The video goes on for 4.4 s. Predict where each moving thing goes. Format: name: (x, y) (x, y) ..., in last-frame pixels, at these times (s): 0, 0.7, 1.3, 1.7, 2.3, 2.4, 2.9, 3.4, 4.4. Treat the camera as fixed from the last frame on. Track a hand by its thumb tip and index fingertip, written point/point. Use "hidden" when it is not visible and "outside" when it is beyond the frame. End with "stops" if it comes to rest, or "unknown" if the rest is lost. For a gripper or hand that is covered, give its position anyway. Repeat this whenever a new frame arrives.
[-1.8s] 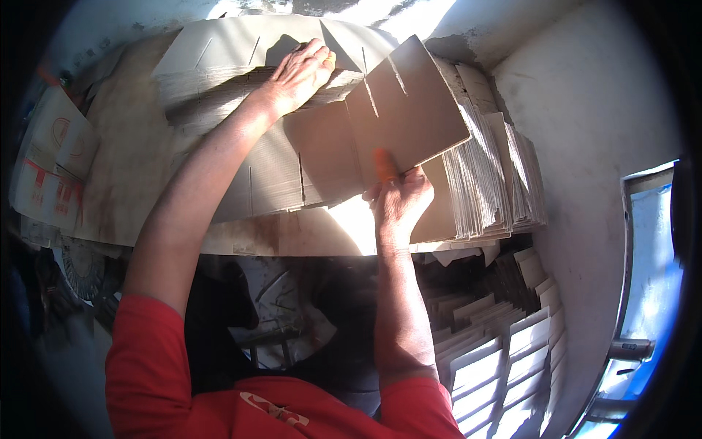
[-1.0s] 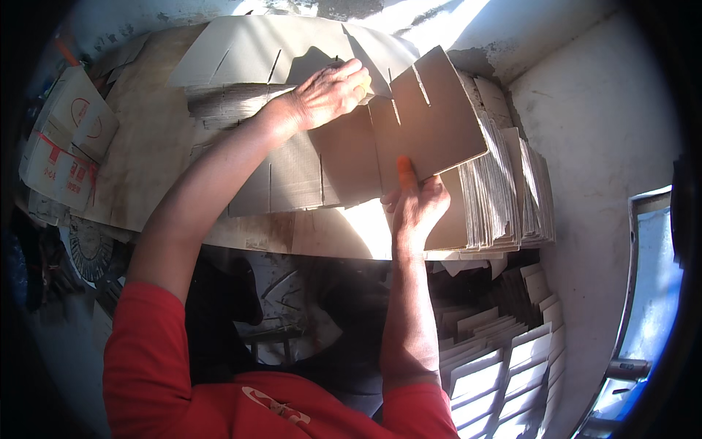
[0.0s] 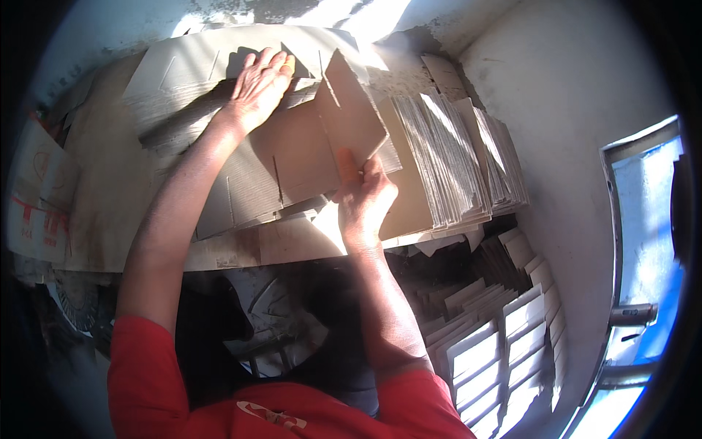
short slotted cardboard divider: (351, 119) (360, 115) (364, 105) (343, 115) (341, 176) (342, 176) (338, 187) (326, 191) hidden
long slotted cardboard strip: hidden hidden hidden hidden (235, 219) (232, 219) (242, 232) (250, 238) (245, 244)
long slotted cardboard strip: (274, 170) (274, 173) (277, 185) (182, 232) (237, 186) (236, 191) (250, 197) (246, 199) (208, 195)
long slotted cardboard strip: hidden hidden hidden hidden (241, 154) (245, 157) (228, 169) (231, 171) (196, 175)
long slotted cardboard strip: (247, 57) (243, 62) (227, 98) (212, 156) (245, 133) (237, 139) (225, 149) (225, 147) (191, 156)
short slotted cardboard divider: (406, 181) (406, 181) (406, 181) (406, 181) (406, 181) (406, 181) (406, 181) (406, 181) (321, 144)
left hand: (281, 81)/(288, 59) (292, 73)/(301, 54) (300, 116)/(306, 100) (300, 187)/(310, 167) (226, 173)/(216, 135) (219, 185)/(209, 141) (229, 221)/(235, 214) (235, 226)/(233, 213) (241, 235)/(236, 226)
right hand: (346, 154)/(352, 164) (356, 155)/(358, 158) (363, 156)/(393, 127) (337, 165)/(378, 121) (307, 136)/(308, 118) (320, 126)/(328, 97) (371, 234)/(368, 196) (418, 198)/(436, 180) (383, 197)/(403, 137)

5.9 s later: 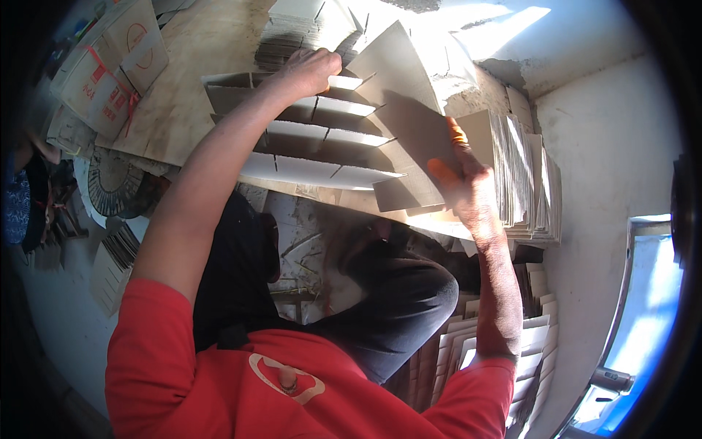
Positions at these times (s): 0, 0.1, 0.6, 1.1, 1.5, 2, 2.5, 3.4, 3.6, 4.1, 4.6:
short slotted cardboard divider: hidden hidden (432, 138) (437, 150) (436, 150) (432, 145) hidden hidden hidden (422, 128) (432, 148)
long slotted cardboard strip: (318, 172) (317, 172) (329, 175) (340, 173) (337, 173) (335, 173) (330, 175) (323, 172) (323, 174) (323, 166) (321, 168)
long slotted cardboard strip: (318, 140) (317, 141) (326, 140) (344, 141) (341, 139) (334, 139) (316, 137) (299, 123) (300, 124) (308, 124) (319, 131)
long slotted cardboard strip: (318, 110) (317, 110) (327, 111) (346, 112) (340, 110) (330, 106) (308, 102) (286, 94) (286, 95) (289, 95) (308, 101)
long slotted cardboard strip: (329, 83) (328, 84) (336, 84) (347, 85) (340, 84) (325, 80) (301, 78) (277, 72) (276, 74) (276, 72) (297, 74)
short slotted cardboard divider: (404, 121) (395, 123) (382, 126) (385, 141) (385, 140) (386, 137) hidden hidden hidden (390, 187) (387, 123)
short slotted cardboard divider: (476, 137) (476, 137) (476, 137) (476, 137) (477, 164) (500, 151) (429, 103) (346, 97) (342, 97) (329, 110) (329, 127)
left hand: (324, 81)/(323, 75) (324, 82)/(321, 77) (325, 78)/(322, 75) (320, 90)/(326, 66) (298, 134)/(304, 112) (286, 144)/(290, 123) (301, 168)/(306, 155) (304, 159)/(311, 153) (304, 159)/(311, 153) (305, 157)/(309, 153) (308, 163)/(315, 145)
right hand: (437, 166)/(452, 118) (427, 169)/(440, 121) (410, 178)/(404, 135) (495, 175)/(512, 172) (488, 185)/(503, 190) (535, 176)/(533, 180) (496, 151)/(511, 121) (419, 120)/(422, 89) (416, 125)/(421, 87) (372, 137)/(368, 100) (357, 166)/(376, 127)

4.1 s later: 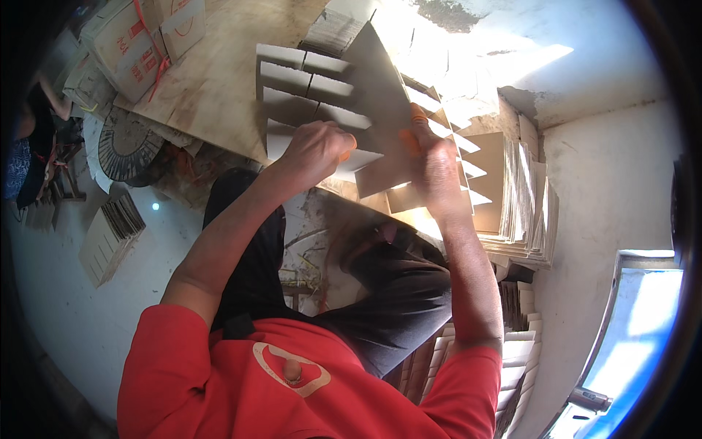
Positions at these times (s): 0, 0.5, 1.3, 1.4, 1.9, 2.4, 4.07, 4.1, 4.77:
short slotted cardboard divider: (452, 143) (459, 162) (459, 157) (459, 156) hidden hidden (450, 139) (448, 139) (458, 149)
long slotted cardboard strip: (356, 162) (356, 164) (360, 164) (358, 163) hidden hidden (334, 163) (331, 163) (349, 125)
long slotted cardboard strip: (349, 121) (358, 129) (359, 129) (358, 128) hidden hidden (347, 124) (344, 125) (381, 111)
long slotted cardboard strip: (335, 90) (353, 100) (361, 101) (358, 100) hidden hidden (343, 94) (341, 95) hidden
long slotted cardboard strip: (327, 66) (348, 73) (360, 76) (357, 75) hidden hidden (336, 69) (334, 69) hidden
short slotted cardboard divider: (411, 192) (418, 134) (422, 145) (421, 144) hidden hidden (418, 131) (416, 131) (428, 132)
short slotted cardboard divider: (382, 112) (372, 127) (372, 134) (370, 133) hidden hidden (375, 113) (371, 110) (387, 132)
short slotted cardboard divider: (487, 176) (487, 176) (506, 171) (522, 170) (396, 79) (343, 75) (315, 102) (312, 102) (336, 98)
left hand: (341, 152)/(345, 148) (343, 158)/(353, 142) (311, 142)/(319, 115) (309, 142)/(315, 113) (299, 141)/(307, 131) (304, 141)/(309, 135) (306, 143)/(313, 129) (305, 144)/(312, 127) (345, 98)/(378, 47)
right hand: (409, 144)/(411, 109) (388, 168)/(410, 135) (518, 203)/(522, 212) (535, 203)/(539, 212) (455, 121)/(475, 95) (410, 105)/(426, 77) (338, 136)/(346, 111) (339, 131)/(351, 108) (394, 147)/(412, 125)

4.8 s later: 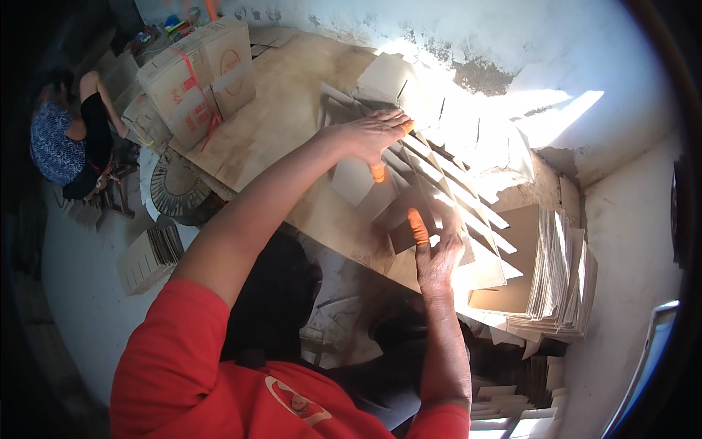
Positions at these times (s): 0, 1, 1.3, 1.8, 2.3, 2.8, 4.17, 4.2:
long slotted cardboard strip: (411, 187) (345, 134) (233, 118) (233, 141) stops
left hand: (378, 172)/(410, 121) (306, 164)/(308, 136) (245, 151)/(241, 128) (315, 248)/(315, 228) (259, 294)/(254, 285) (230, 304)/(225, 297) (223, 313)/(242, 304) (228, 319)/(244, 312)
right hand: (419, 225)/(437, 203) (362, 282)/(355, 284) (362, 260)/(339, 255) (402, 296)/(319, 199) (334, 377)/(251, 250) (213, 395)/(233, 266) (250, 357)/(210, 325) (251, 361)/(212, 334)

